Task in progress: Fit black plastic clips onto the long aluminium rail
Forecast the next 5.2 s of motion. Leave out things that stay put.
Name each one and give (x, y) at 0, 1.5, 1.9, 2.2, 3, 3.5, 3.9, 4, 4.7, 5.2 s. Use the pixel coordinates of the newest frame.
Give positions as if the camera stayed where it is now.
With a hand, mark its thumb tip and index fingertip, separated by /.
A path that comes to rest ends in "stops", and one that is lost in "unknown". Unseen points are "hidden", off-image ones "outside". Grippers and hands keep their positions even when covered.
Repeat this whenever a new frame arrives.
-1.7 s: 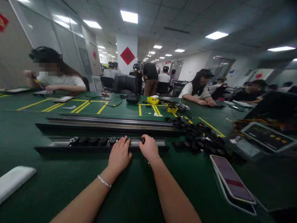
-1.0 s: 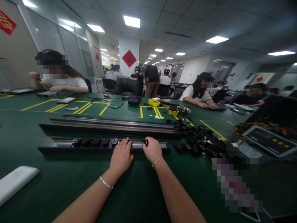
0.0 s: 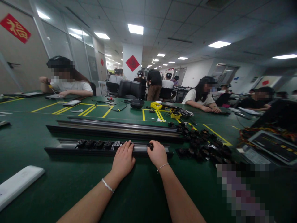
black plastic clip: (151, 146) (155, 146) (156, 146) (157, 146) (160, 146) (164, 146) (165, 146) (165, 146) (167, 147) (167, 147)
right hand: (150, 148)/(149, 144) (154, 148)/(152, 144) (155, 148)/(154, 144) (155, 148)/(154, 144) (159, 148)/(158, 144) (162, 149)/(161, 144) (163, 149)/(162, 144) (164, 149)/(162, 144) (166, 149)/(164, 144) (164, 147)/(164, 144)

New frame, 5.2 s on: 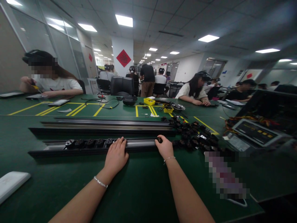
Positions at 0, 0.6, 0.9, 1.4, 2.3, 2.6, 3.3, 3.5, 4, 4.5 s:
black plastic clip: (160, 140) (161, 140) (162, 140) (164, 140) (168, 140) (172, 139) hidden hidden hidden hidden
left hand: (125, 151)/(126, 141) (125, 151)/(126, 140) (125, 151)/(126, 140) (125, 151)/(126, 141) (125, 152)/(126, 141) (125, 152)/(126, 141) (125, 149)/(127, 141) (111, 140)/(112, 133) (106, 144)/(108, 138) (106, 144)/(110, 139)
right hand: (157, 140)/(157, 138) (158, 141)/(160, 134) (160, 141)/(160, 136) (161, 140)/(162, 136) (165, 140)/(166, 136) (170, 140)/(171, 135) (171, 142)/(167, 138) (171, 139)/(167, 134) (154, 141)/(153, 136) (154, 141)/(153, 137)

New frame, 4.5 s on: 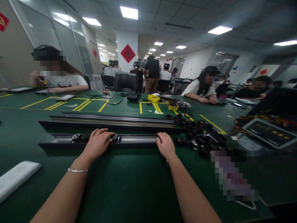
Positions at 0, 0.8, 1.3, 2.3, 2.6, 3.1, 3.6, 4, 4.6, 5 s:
black plastic clip: (115, 138) (119, 138) (120, 138) (122, 138) (123, 138) (126, 138) (128, 138) (130, 138) stops
left hand: (111, 139)/(114, 134) (116, 139)/(118, 134) (120, 141)/(119, 134) (124, 145)/(120, 134) (125, 145)/(121, 134) (127, 145)/(125, 134) (128, 146)/(126, 133) stops
right hand: (158, 138)/(157, 134) (158, 138)/(157, 134) (158, 138)/(157, 133) (158, 138)/(157, 133) (158, 138)/(157, 133) (158, 138)/(157, 133) (158, 138)/(156, 134) (139, 146)/(134, 140) (139, 148)/(133, 142) (140, 147)/(133, 142)

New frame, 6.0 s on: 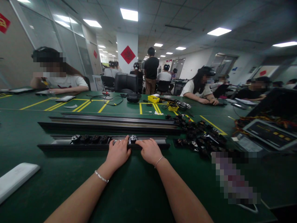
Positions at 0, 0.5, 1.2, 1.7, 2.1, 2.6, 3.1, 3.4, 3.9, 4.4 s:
black plastic clip: (133, 139) (135, 139) (136, 139) (138, 140) (139, 140) (141, 140) (142, 140) (142, 139) (144, 139) (145, 140)
right hand: (143, 149)/(135, 143) (144, 149)/(137, 143) (146, 149)/(138, 143) (149, 149)/(140, 143) (150, 148)/(141, 143) (151, 149)/(143, 143) (153, 148)/(144, 143) (153, 149)/(144, 143) (155, 148)/(146, 143) (157, 148)/(148, 143)

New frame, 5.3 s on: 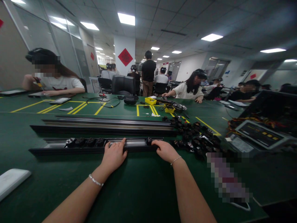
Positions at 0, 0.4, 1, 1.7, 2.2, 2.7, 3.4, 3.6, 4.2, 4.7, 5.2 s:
black plastic clip: (149, 141) (151, 142) (158, 141) (160, 139) (166, 140) (169, 139) (180, 136) (182, 136) hidden hidden hidden
black plastic clip: (100, 142) (100, 142) (100, 142) (100, 142) (100, 142) (100, 142) (100, 142) (100, 142) hidden hidden (111, 142)
left hand: (126, 150)/(125, 139) (125, 150)/(125, 139) (126, 150)/(125, 139) (125, 150)/(125, 139) (126, 150)/(125, 139) (125, 150)/(125, 139) (126, 151)/(126, 140) (125, 147)/(125, 139) (110, 141)/(108, 133) (114, 141)/(112, 136) (115, 142)/(108, 132)
right hand: (159, 149)/(150, 144) (162, 149)/(154, 145) (168, 146)/(161, 145) (158, 141)/(160, 134) (164, 141)/(166, 136) (167, 141)/(168, 135) (178, 137)/(181, 132) (180, 138)/(184, 132) (157, 140)/(162, 130) (149, 144)/(149, 138) (149, 144)/(149, 139)

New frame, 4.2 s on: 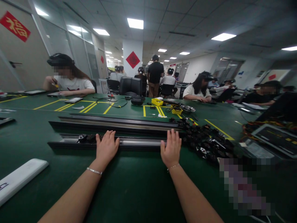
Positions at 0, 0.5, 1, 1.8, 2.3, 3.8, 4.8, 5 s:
black plastic clip: hidden hidden (119, 140) (120, 139) (125, 139) (134, 141) (143, 140) (144, 140)
left hand: (118, 139)/(116, 131) (122, 139)/(120, 134) (123, 140)/(116, 130) (123, 144)/(117, 134) (129, 146)/(123, 134) (139, 147)/(131, 134) (147, 149)/(139, 135) (147, 149)/(140, 135)
right hand: (165, 141)/(169, 131) (156, 144)/(156, 138) (156, 144)/(156, 139) (159, 143)/(161, 137) (159, 143)/(161, 138) (158, 143)/(161, 138) (159, 143)/(161, 137) (155, 145)/(154, 138)

